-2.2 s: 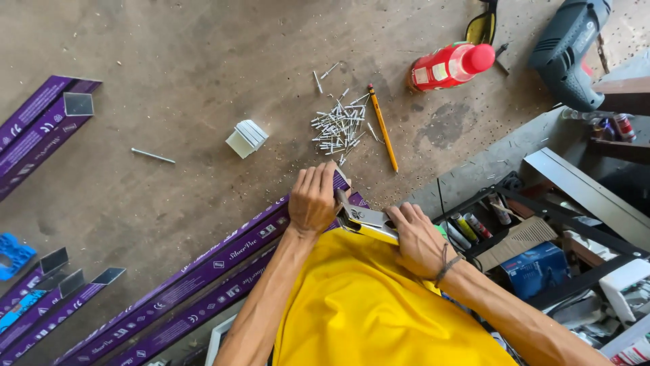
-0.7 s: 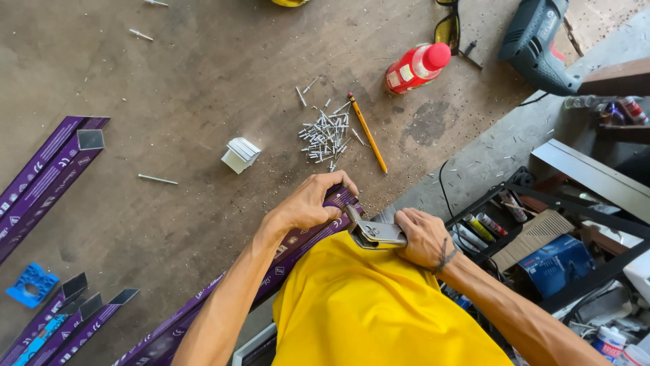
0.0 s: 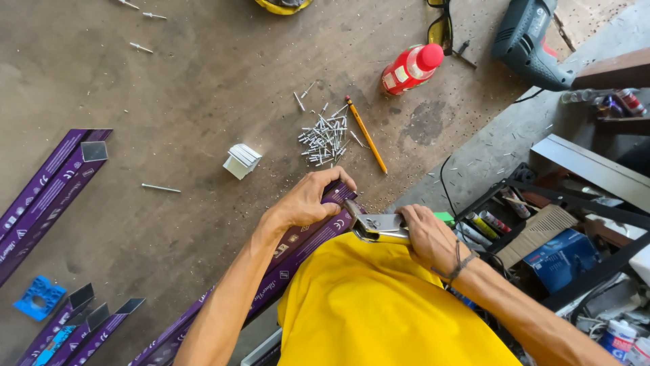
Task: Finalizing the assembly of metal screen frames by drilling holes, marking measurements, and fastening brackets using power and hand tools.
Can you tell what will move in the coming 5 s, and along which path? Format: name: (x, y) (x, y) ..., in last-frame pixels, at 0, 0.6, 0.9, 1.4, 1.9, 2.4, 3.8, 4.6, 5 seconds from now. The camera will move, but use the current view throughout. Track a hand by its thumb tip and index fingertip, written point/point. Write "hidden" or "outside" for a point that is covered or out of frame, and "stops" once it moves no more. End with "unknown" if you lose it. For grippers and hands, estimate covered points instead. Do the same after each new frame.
hand rivet gun with green and black grips: (396, 227) (392, 227) (391, 226) (384, 228) (391, 235) (383, 232) (468, 68) (463, 85) (463, 85)
dark teal power drill: (527, 39) (527, 39) (527, 39) (527, 39) (527, 39) (527, 39) (527, 39) (526, 19) (599, 202)
long purple aluminium frame profile: (244, 269) (243, 271) (242, 273) (242, 273) (240, 276) (235, 281) (188, 323) (176, 332) (178, 334)
left hand: (336, 209)/(352, 190) (336, 210)/(352, 189) (332, 209)/(349, 190) (330, 210)/(348, 192) (333, 216)/(349, 196) (321, 217)/(332, 174) (338, 203)/(304, 176) (315, 222)/(294, 189) (320, 218)/(301, 197)
right hand: (413, 245)/(400, 217) (411, 246)/(398, 221) (406, 242)/(394, 214) (388, 247)/(387, 222) (410, 253)/(398, 232) (383, 249)/(381, 221) (453, 103)/(461, 88) (498, 58)/outside (609, 174)/(594, 181)

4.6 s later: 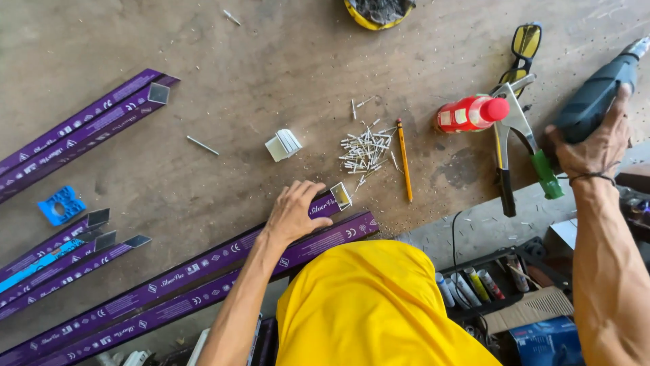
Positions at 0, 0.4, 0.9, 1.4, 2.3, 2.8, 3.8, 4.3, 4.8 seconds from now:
dark teal power drill: (595, 100) (599, 292) (304, 260) (279, 248) (259, 232) (252, 218) (252, 214) (258, 220) (254, 227)
long purple aluminium frame profile: (178, 277) (178, 279) (180, 276) (187, 270) (192, 268) (198, 264) stops
left hand: (333, 221)/(323, 184) (338, 218)/(327, 194) stops
right hand: (555, 127)/(634, 90) (629, 271)/(612, 272) (371, 305)/(381, 247) (354, 298)/(365, 242) (338, 284)/(343, 225) (340, 279)/(338, 216) (348, 276)/(335, 214) (351, 282)/(330, 224) (361, 276)/(327, 229)

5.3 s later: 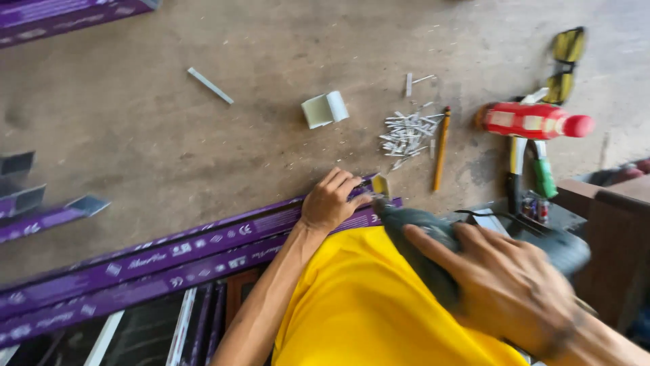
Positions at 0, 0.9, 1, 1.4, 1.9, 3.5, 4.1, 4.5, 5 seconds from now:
dark teal power drill: (432, 250) (420, 274) (419, 274) (415, 273) (415, 267) (413, 252) (595, 253) (580, 156) (589, 134)
long purple aluminium frame profile: (193, 246) (185, 252) (186, 252) (186, 253) (191, 249) (201, 246) (183, 263) stops
left hand: (368, 197)/(360, 179) (372, 211)/(357, 181) (371, 210)/(357, 181) (371, 210)/(357, 181) (364, 208)/(358, 181) (349, 192)/(355, 181) (341, 169)/(332, 150) (338, 133)/(317, 90) (325, 134)/(320, 110)
right hand: (437, 296)/(409, 226) (436, 316)/(428, 246) (435, 316)/(427, 246) (431, 315)/(423, 244) (419, 302)/(412, 231) (418, 279)/(390, 230) (584, 305)/(583, 274) (564, 177)/(625, 157) (551, 160)/(564, 156)

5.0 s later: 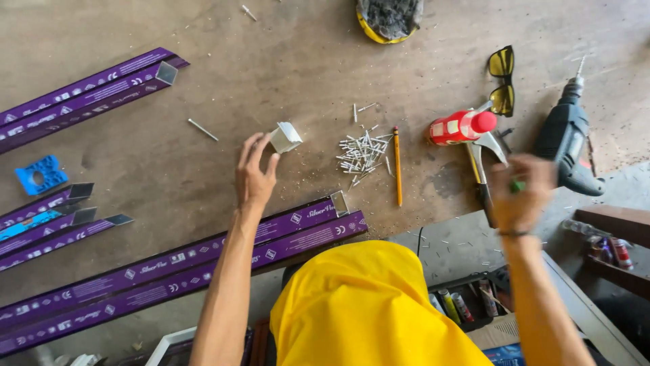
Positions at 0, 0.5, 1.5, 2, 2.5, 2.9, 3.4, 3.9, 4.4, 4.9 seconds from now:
orange pencil: (397, 167) (411, 167) (331, 217) (341, 212) (340, 214) (342, 212) (337, 216) (397, 239) (346, 244) (337, 225)
long purple aluminium frame profile: (173, 260) (173, 260) (158, 264) (179, 258) (174, 261) (166, 262) stops
small silver corner bracket: hidden (281, 144) (339, 201) (339, 201) (341, 204) (340, 203) (340, 205) (339, 207) (339, 205) (337, 200)
left hand: (277, 155)/(267, 136) (293, 150)/(274, 126) (317, 227)/(334, 191) (316, 225)/(334, 201) (315, 225)/(331, 207) (313, 224)/(333, 207) (314, 222)/(336, 206) (315, 222)/(330, 207) stops
right hand: (495, 166)/(505, 160) (405, 177)/(412, 174) (339, 212)/(344, 213) (339, 217)/(337, 209) (334, 219)/(343, 229) (336, 224)/(344, 228) (332, 221)/(340, 229) (380, 222)/(358, 218) (329, 231)/(326, 219) (321, 217)/(316, 208)

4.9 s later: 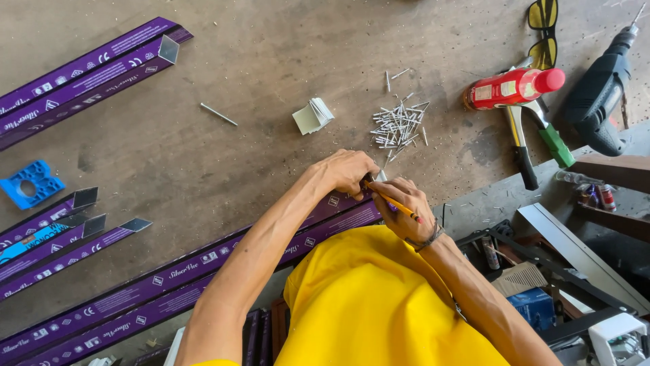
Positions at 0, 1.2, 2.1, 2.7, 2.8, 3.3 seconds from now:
orange pencil: (394, 203) (389, 196) (399, 210) (395, 213) (391, 215) (420, 197)
right hand: (375, 196)/(368, 187) (371, 192)/(364, 184) (379, 205)/(374, 199) (376, 205)/(371, 199) (377, 207)/(370, 200) (391, 192)/(383, 194)

